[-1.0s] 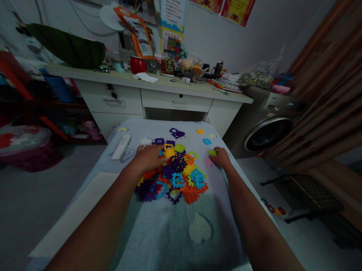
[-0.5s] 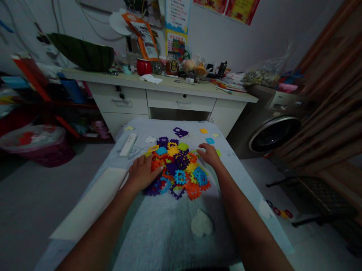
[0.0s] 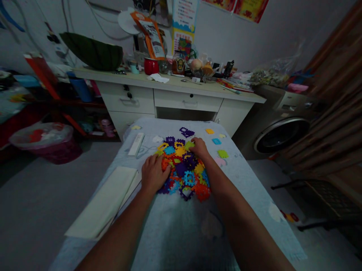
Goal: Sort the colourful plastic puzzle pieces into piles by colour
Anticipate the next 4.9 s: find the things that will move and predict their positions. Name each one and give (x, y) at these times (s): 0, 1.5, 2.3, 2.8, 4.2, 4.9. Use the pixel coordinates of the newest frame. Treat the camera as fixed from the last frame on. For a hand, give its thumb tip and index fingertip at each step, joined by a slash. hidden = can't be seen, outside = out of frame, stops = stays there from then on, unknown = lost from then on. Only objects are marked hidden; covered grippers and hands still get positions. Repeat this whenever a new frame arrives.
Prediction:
lime green puzzle piece: (190, 145) (223, 153) (224, 153) (224, 153) hidden hidden
lime green open-frame puzzle piece: (202, 155) (202, 155) (205, 155) (230, 151) (225, 153) (225, 153)
left hand: (169, 165)/(164, 157) (169, 163)/(165, 156) (164, 159)/(160, 153) stops
right hand: (191, 148)/(191, 143) (223, 154)/(227, 149) (207, 161)/(204, 150) (228, 150)/(233, 147) (203, 156)/(202, 152) (205, 159)/(204, 151)

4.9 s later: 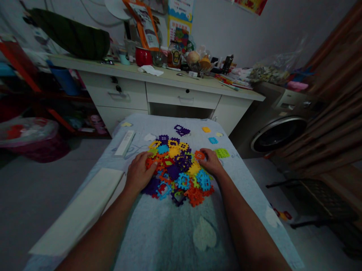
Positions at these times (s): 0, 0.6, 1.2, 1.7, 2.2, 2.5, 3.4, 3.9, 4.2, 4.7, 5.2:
orange puzzle piece: (200, 156) (209, 149) (232, 154) (226, 167) (228, 168) (224, 166) (225, 168) stops
right hand: (200, 159)/(200, 151) (208, 152)/(210, 145) (229, 156)/(233, 151) (222, 169)/(226, 165) (225, 169)/(230, 163) (222, 168)/(226, 163) (211, 164)/(210, 161) (226, 151)/(224, 150) (216, 146)/(219, 141) (211, 140)/(215, 136) (215, 152)/(220, 145)

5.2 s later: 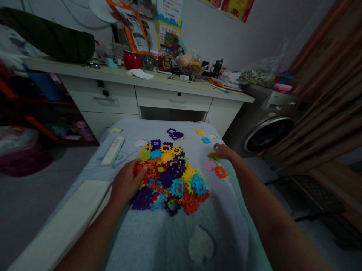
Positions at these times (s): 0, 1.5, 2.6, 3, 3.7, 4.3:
orange puzzle piece: (221, 172) (220, 164) stops
light blue puzzle piece: (198, 185) (198, 185) (199, 178) (207, 173) (207, 139) (206, 141)
right hand: (209, 155)/(214, 147) (217, 165)/(221, 158) (196, 184)/(200, 168) (202, 175)/(204, 164) (206, 141)/(211, 136) (182, 146)/(182, 144)

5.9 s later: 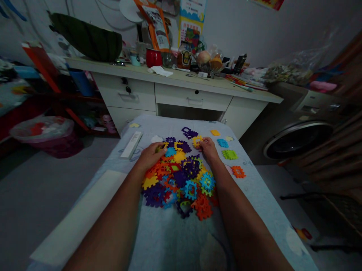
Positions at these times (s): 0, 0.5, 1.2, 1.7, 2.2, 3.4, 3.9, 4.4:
yellow puzzle piece: (197, 142) (204, 143) (202, 160) (195, 144) (183, 145) (215, 132) stops
left hand: (166, 149)/(165, 144) (167, 148)/(166, 144) (170, 148)/(168, 142) (171, 147)/(168, 145) (173, 146)/(172, 142) (173, 147)/(171, 149) (173, 148)/(172, 148) (171, 149)/(172, 147)
right hand: (199, 141)/(202, 140) (207, 143)/(207, 145) (205, 162)/(203, 165) (198, 144)/(198, 147) (186, 146)/(187, 148) (220, 128)/(220, 126) (190, 145)/(189, 144) (185, 145)/(182, 142)

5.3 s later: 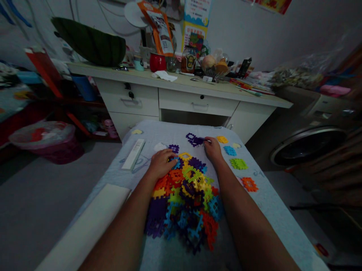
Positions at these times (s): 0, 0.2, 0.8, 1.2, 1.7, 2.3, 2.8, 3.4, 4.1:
yellow open-frame puzzle piece: (184, 157) (184, 157) (184, 157) (187, 156) (224, 135) (227, 138) stops
dark purple puzzle piece: (196, 163) (196, 163) (196, 163) (196, 163) (196, 163) (196, 163) (196, 163) (198, 164) (198, 142)
right hand: (206, 142)/(204, 139) (206, 145)/(201, 140) (187, 162)/(184, 154) (189, 156)/(189, 152) (226, 137)/(230, 135) (229, 140)/(234, 138) unknown

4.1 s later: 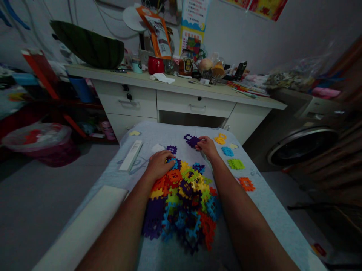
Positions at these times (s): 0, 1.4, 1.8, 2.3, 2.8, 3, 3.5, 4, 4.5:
dark purple square puzzle piece: (171, 150) (183, 149) (183, 152) (204, 137) (222, 136) stops
left hand: (174, 161)/(174, 158) (171, 163)/(175, 160) (171, 163)/(175, 160) (167, 149)/(167, 151) (171, 154)/(170, 153) (171, 155)/(171, 153) (173, 157)/(171, 155) stops
right hand: (197, 143)/(198, 139) (184, 154)/(182, 147) (186, 156)/(181, 147) (203, 142)/(204, 138) (222, 139)/(223, 138) (224, 138)/(224, 137) (224, 152)/(223, 148) (206, 161)/(204, 158) (205, 169)/(203, 166)

